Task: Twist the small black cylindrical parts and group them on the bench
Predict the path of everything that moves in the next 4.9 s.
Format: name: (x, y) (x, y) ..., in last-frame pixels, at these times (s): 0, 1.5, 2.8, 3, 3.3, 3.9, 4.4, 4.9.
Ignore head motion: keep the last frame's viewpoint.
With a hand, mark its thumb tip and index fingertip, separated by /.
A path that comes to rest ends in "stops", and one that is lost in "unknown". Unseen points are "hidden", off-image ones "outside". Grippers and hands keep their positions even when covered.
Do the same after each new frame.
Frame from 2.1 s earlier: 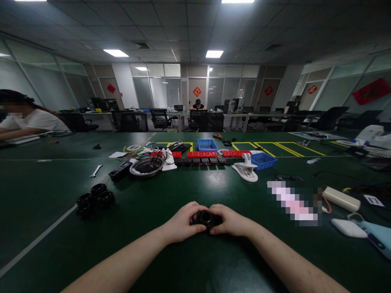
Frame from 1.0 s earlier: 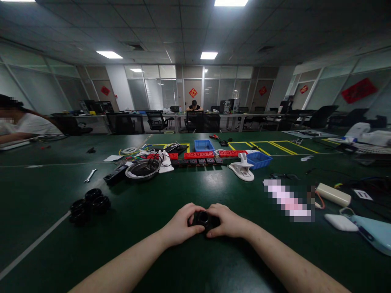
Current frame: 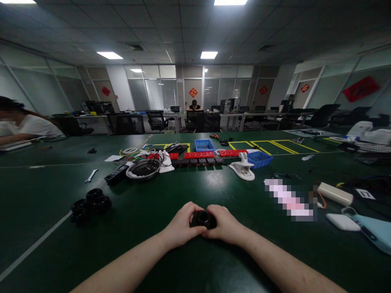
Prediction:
left hand: (205, 230)/(203, 215) (204, 226)/(202, 214) (203, 235)/(202, 214) (194, 214)/(194, 197) (189, 202)/(182, 218) (206, 230)/(206, 208) (207, 227)/(202, 211) (207, 225)/(203, 209)
right hand: (204, 235)/(209, 221) (202, 229)/(208, 219) (206, 226)/(201, 204) (219, 195)/(217, 200) (219, 194)/(227, 210) (208, 232)/(198, 212) (203, 231)/(206, 217) (201, 231)/(197, 209)

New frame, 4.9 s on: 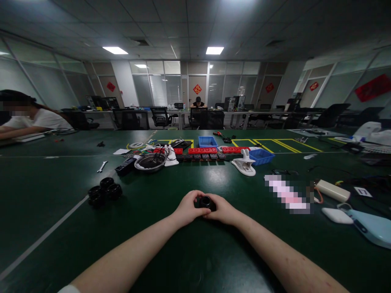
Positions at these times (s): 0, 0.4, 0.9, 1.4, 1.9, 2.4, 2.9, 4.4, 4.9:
black cylindrical part body: (205, 203) (207, 204) (207, 204) (207, 205) (206, 204) (209, 210) (208, 206) stops
black threaded ring cap: (205, 201) (207, 202) (207, 203) (207, 203) (206, 202) (209, 208) (208, 205) stops
left hand: (209, 212)/(206, 198) (206, 213)/(208, 195) (206, 213)/(210, 196) (208, 215)/(208, 201) (206, 212)/(206, 199) (210, 220)/(211, 205) (209, 215)/(209, 201) stops
right hand: (204, 216)/(200, 198) (208, 217)/(203, 206) (211, 216)/(205, 209) (207, 219)/(210, 207) (204, 218)/(202, 201) (216, 225)/(208, 213) (210, 220)/(211, 209) (208, 216)/(205, 205) (207, 218)/(209, 205)

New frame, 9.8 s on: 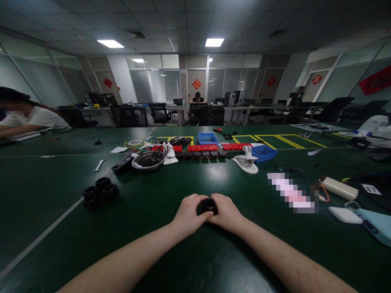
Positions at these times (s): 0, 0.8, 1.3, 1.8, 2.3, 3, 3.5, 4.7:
black cylindrical part body: (208, 206) (209, 206) (207, 205) (206, 207) (207, 208) (206, 209) (204, 206) (214, 222)
black threaded ring cap: (208, 204) (209, 205) (207, 203) (206, 204) (207, 205) (207, 204) (222, 191) (216, 201)
left hand: (211, 213)/(210, 200) (211, 216)/(212, 202) (209, 212)/(206, 201) (211, 220)/(207, 191) (194, 187)/(190, 201) (207, 221)/(209, 200) (209, 217)/(206, 202) (218, 246)/(209, 220)
right hand: (207, 217)/(208, 205) (211, 221)/(210, 210) (207, 213)/(213, 209) (213, 204)/(216, 201) (217, 190)/(218, 195) (203, 216)/(203, 199) (219, 196)/(222, 186) (215, 231)/(220, 220)

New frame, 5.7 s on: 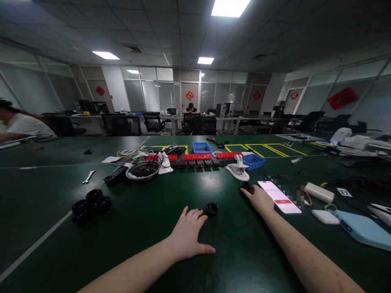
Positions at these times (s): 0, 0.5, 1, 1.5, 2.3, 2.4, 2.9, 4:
black threaded ring cap: (211, 209) (211, 209) (214, 210) (254, 193) (247, 183) stops
right hand: (242, 187)/(249, 191) (235, 189)/(236, 187) (211, 216)/(209, 204) (249, 198)/(249, 190) (245, 184)/(247, 178) (244, 185)/(246, 179) (242, 188)/(250, 174) (243, 187)/(242, 177)

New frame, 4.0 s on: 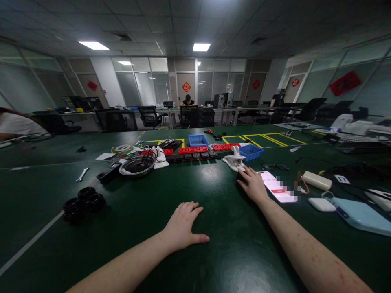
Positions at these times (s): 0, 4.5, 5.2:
black cylindrical part with ring: (87, 194) (148, 187) (190, 208)
right hand: (239, 179)/(238, 168) (228, 230)/(221, 223) (196, 225)/(187, 206)

